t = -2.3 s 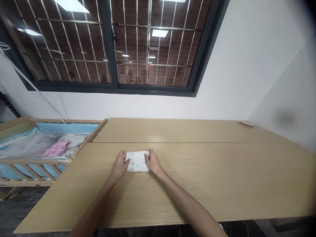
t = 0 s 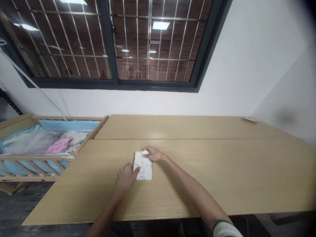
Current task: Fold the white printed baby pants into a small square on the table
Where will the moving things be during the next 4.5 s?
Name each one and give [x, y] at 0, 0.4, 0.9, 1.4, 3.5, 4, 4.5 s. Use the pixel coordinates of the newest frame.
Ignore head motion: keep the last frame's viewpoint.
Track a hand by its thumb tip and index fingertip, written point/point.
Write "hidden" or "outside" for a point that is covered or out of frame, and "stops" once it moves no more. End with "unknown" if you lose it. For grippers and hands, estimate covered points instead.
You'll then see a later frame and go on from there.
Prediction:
white printed baby pants: hidden hidden hidden hidden hidden outside [146, 189]
left hand: [139, 165]/[135, 169] [152, 181]/[144, 168] [150, 185]/[144, 170] [130, 170]/[128, 174] unknown
right hand: [143, 156]/[142, 153] [137, 163]/[130, 153] [137, 161]/[131, 154] [143, 148]/[143, 144] unknown

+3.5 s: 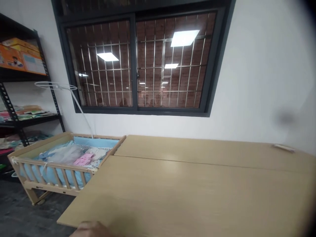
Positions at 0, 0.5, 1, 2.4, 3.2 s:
white printed baby pants: hidden [88, 233] [160, 193] hidden [159, 182]

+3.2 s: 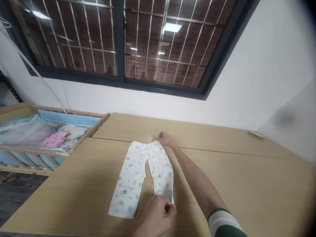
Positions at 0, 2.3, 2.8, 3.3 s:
white printed baby pants: [146, 172] [135, 170] [134, 177] [138, 181]
right hand: [157, 140]/[158, 137] [135, 148]/[132, 140] [136, 219]/[134, 210] [147, 209]/[144, 206]

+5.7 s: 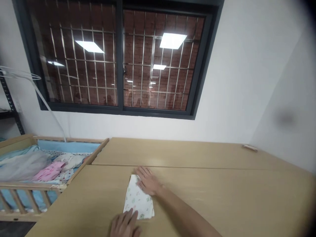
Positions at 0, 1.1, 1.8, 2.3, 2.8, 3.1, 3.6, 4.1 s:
white printed baby pants: [139, 199] [139, 196] [141, 191] [143, 193] [143, 192] [144, 185] [145, 193] [143, 193]
left hand: [133, 224]/[136, 213] [130, 195]/[130, 197] [147, 194]/[142, 180] [138, 205]/[134, 188] [137, 201]/[139, 187] [138, 187]/[139, 186] [142, 199]/[139, 193] [153, 220]/[146, 202]
right hand: [138, 183]/[136, 172] [150, 194]/[149, 193] [143, 200]/[141, 182] [150, 201]/[153, 183] [151, 201]/[145, 187] [150, 179]/[150, 169] [143, 181]/[143, 172] [142, 195]/[134, 187]

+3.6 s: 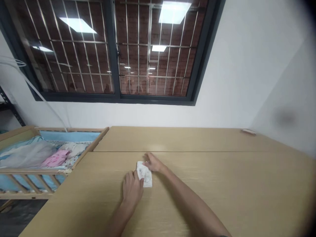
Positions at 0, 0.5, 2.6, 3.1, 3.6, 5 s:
white printed baby pants: hidden hidden hidden outside [141, 195] [150, 182]
left hand: [143, 180]/[140, 175] [153, 196]/[146, 182] unknown
right hand: [143, 164]/[143, 157] [142, 176]/[135, 170] unknown

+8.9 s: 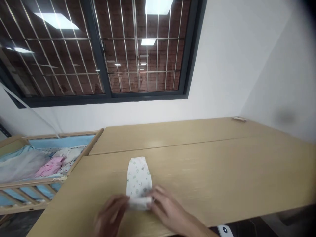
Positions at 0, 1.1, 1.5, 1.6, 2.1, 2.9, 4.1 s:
white printed baby pants: [139, 183] [140, 174] [139, 177] [139, 176] [139, 175] [140, 168] [140, 168]
left hand: [125, 203]/[127, 197] [138, 203]/[136, 195] [136, 201]/[136, 191] [135, 199]/[136, 190] [128, 189]/[131, 189] [130, 165]/[129, 165] [139, 178]/[137, 164]
right hand: [150, 202]/[144, 198] [127, 196]/[119, 186] [133, 166]/[129, 158] [134, 163]/[130, 155] [148, 199]/[144, 181] [148, 162]/[148, 159] [146, 176]/[142, 162]

